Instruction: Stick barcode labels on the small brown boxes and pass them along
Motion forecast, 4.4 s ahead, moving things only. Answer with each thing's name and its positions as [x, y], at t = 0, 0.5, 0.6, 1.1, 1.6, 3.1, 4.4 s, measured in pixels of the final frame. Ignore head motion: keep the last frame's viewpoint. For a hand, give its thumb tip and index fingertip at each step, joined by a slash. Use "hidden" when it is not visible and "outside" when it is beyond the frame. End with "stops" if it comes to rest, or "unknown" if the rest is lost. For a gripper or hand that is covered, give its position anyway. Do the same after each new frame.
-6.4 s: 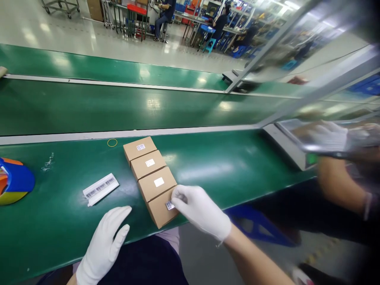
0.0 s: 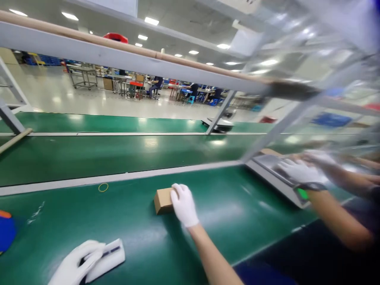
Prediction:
small brown cardboard box: [165, 200] [140, 208] stops
white barcode label sheet: [107, 259] [107, 264] [105, 268] [104, 271] [106, 284] outside outside
left hand: [103, 249]/[107, 252] [106, 252]/[113, 254] [103, 251]/[111, 258] [101, 256]/[109, 259] [102, 270]/[109, 250] [102, 267]/[108, 265] [106, 271]/[117, 270]
right hand: [175, 190]/[172, 187] [127, 252]/[122, 234] [122, 261]/[120, 231] [126, 256]/[123, 232] [120, 267]/[115, 257] [128, 256]/[124, 247] [122, 268]/[113, 251]

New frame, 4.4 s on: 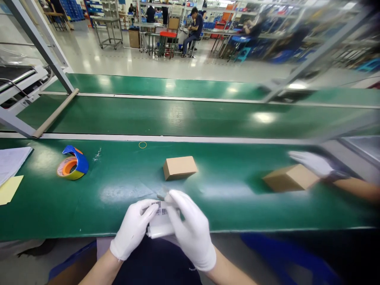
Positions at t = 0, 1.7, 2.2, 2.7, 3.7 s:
small brown cardboard box: [291, 178] [291, 178] [291, 178] [279, 183] [186, 183]
white barcode label sheet: [160, 221] hidden hidden [152, 198] [142, 193]
right hand: [173, 207]/[170, 193] [193, 159]/[187, 148] [217, 154]/[219, 137] [290, 171]/[305, 161] [198, 176]/[194, 167]

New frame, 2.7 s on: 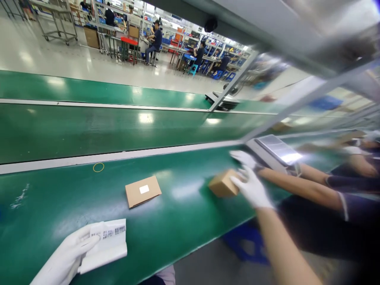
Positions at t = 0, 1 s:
small brown cardboard box: [226, 184] [146, 214]
white barcode label sheet: [106, 245] [92, 241]
left hand: [98, 235]/[109, 224] [87, 231]/[98, 220]
right hand: [231, 175]/[239, 164] [159, 202]/[154, 191]

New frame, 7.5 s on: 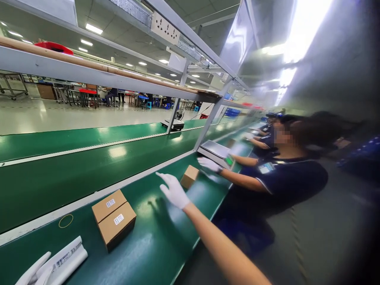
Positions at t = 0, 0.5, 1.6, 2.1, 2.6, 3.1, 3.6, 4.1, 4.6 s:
small brown cardboard box: [189, 177] [163, 218] [122, 243] stops
white barcode label sheet: [62, 266] [61, 268] [62, 270] [62, 270] [62, 270] [65, 265] outside outside outside
right hand: [163, 185]/[158, 173] [165, 202]/[165, 190] [134, 221]/[136, 229] [133, 228]/[134, 234] [134, 233]/[139, 227] [139, 228]/[140, 233] outside outside outside

